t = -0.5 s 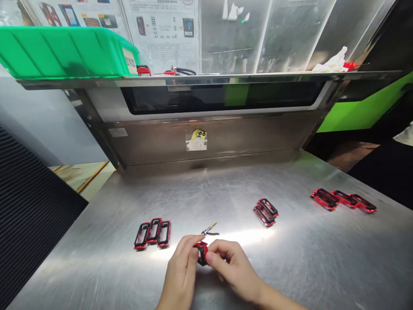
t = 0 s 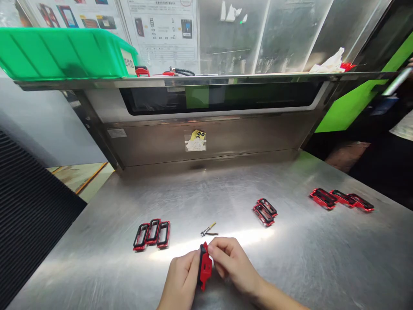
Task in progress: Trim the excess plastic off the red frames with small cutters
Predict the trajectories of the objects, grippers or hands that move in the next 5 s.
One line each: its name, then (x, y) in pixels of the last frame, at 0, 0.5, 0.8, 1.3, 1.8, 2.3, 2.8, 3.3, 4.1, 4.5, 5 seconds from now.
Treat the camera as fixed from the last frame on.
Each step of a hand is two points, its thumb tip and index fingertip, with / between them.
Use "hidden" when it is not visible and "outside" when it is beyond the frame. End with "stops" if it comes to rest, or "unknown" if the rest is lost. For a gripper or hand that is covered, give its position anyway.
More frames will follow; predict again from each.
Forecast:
red and black plastic frame: (204, 265) (204, 265) (195, 263) (196, 260) (193, 245) (190, 248) (188, 253) (189, 252) (193, 254) stops
small yellow-handled cutters: (209, 231) (209, 231) (209, 231) (209, 231) (209, 231) (209, 231) (208, 231) (212, 235) (199, 268) (200, 268) (199, 272)
left hand: (206, 252)/(206, 279) (202, 244)/(212, 267) (193, 241)/(201, 278) (192, 239)/(201, 275) (192, 244)/(199, 242) (186, 238)/(197, 257) (186, 234)/(198, 252) (183, 233)/(197, 253) (189, 238)/(194, 250) (190, 237)/(197, 251) (190, 237)/(196, 246)
right hand: (207, 245)/(210, 264) (205, 246)/(209, 264) (206, 247)/(209, 266) (205, 255)/(206, 265) (209, 270)/(204, 271) (213, 247)/(211, 248) (214, 240)/(209, 228) (214, 238)/(210, 231) (203, 273)/(194, 263) (202, 273)/(194, 263) (200, 273)/(193, 276)

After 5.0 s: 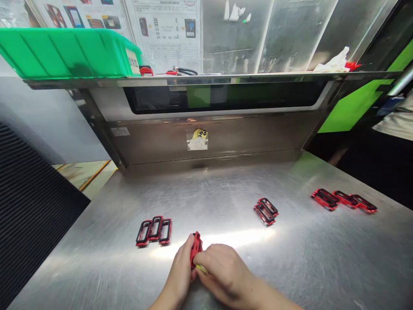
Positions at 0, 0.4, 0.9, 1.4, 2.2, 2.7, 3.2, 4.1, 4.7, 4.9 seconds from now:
red and black plastic frame: (196, 251) (194, 250) (195, 250) (195, 249) (194, 249) (194, 250) (200, 257) (192, 258) stops
small yellow-handled cutters: (201, 267) (201, 256) (201, 265) (200, 267) (210, 241) (212, 238) (214, 235) stops
left hand: (192, 234)/(197, 243) (193, 233)/(199, 254) (193, 235)/(197, 247) (194, 233)/(199, 242) (193, 230)/(199, 250) (191, 233)/(199, 257) (199, 239)/(202, 267) (196, 240)/(199, 270) stops
right hand: (201, 269)/(195, 271) (207, 261)/(205, 262) (206, 265)/(200, 264) (201, 266)/(196, 269) (214, 245)/(216, 245) (207, 245)/(201, 233) (210, 260)/(198, 243) (215, 225)/(225, 254) (212, 230)/(221, 261) (210, 233)/(221, 260)

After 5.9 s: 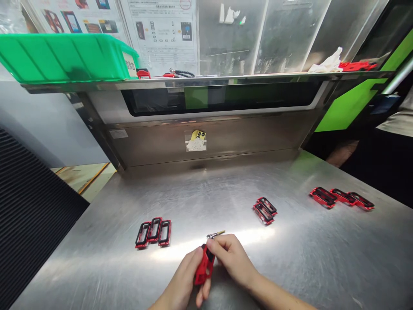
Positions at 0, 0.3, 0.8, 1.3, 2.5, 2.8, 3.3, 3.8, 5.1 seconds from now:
red and black plastic frame: (205, 264) (207, 249) (204, 243) (203, 240) (201, 237) (199, 238) (199, 246) stops
left hand: (201, 244)/(211, 268) (210, 257)/(208, 243) (198, 248)/(194, 229) (193, 247)/(191, 238) (190, 240)/(192, 235) (198, 241)/(199, 253) (198, 243)/(196, 264) stops
right hand: (206, 237)/(218, 262) (214, 234)/(216, 256) (209, 254)/(202, 242) (208, 247)/(203, 243) (205, 237)/(203, 264) (202, 242)/(209, 263) (205, 244)/(209, 259) (206, 249)/(207, 260) (203, 250)/(207, 261)

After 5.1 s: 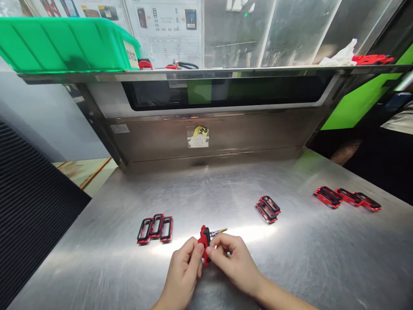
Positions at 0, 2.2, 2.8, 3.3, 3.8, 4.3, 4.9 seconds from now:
red and black plastic frame: (266, 213) (266, 213) (266, 213) (266, 213) (230, 217) (197, 255) (199, 266)
left hand: (203, 243)/(200, 264) (212, 264)/(215, 269) (210, 260)/(212, 266) (210, 256)/(206, 270) (207, 248)/(208, 260) (187, 238)/(195, 253) (193, 244)/(194, 269)

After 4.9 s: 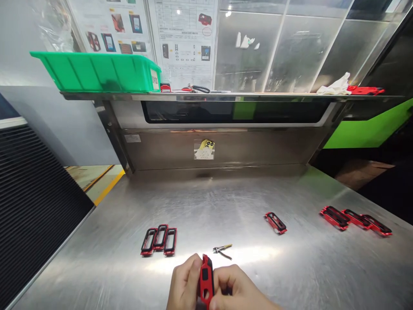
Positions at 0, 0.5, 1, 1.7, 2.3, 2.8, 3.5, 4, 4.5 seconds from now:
red and black plastic frame: (206, 282) (206, 283) (202, 280) (208, 271) (207, 269) (208, 276) (209, 273) (209, 271) (207, 264)
left hand: (202, 256)/(201, 285) (201, 265)/(204, 290) (200, 254)/(195, 284) (204, 264)/(212, 260) (206, 274)/(212, 253) (203, 264)/(217, 262) (209, 265)/(219, 268) (206, 261)/(215, 263) (212, 266)/(220, 260)
right hand: outside/(221, 302) outside/(220, 308) outside/(200, 309) (214, 274)/(213, 285) (211, 273)/(216, 287) (209, 273)/(217, 289) (209, 270)/(218, 284) (210, 268)/(217, 280) (212, 269)/(219, 280)

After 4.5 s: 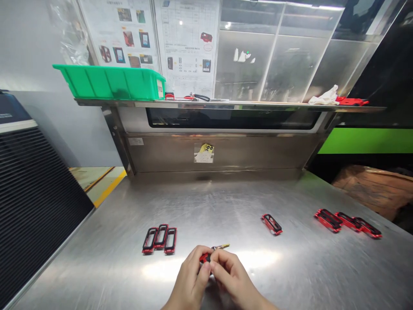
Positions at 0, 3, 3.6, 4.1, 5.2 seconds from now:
red and black plastic frame: (272, 225) (272, 225) (272, 219) (264, 215) (218, 244)
left hand: (211, 260)/(218, 256) (210, 266)/(213, 275) (210, 267)/(213, 275) (209, 264)/(212, 274) (158, 237)/(161, 240)

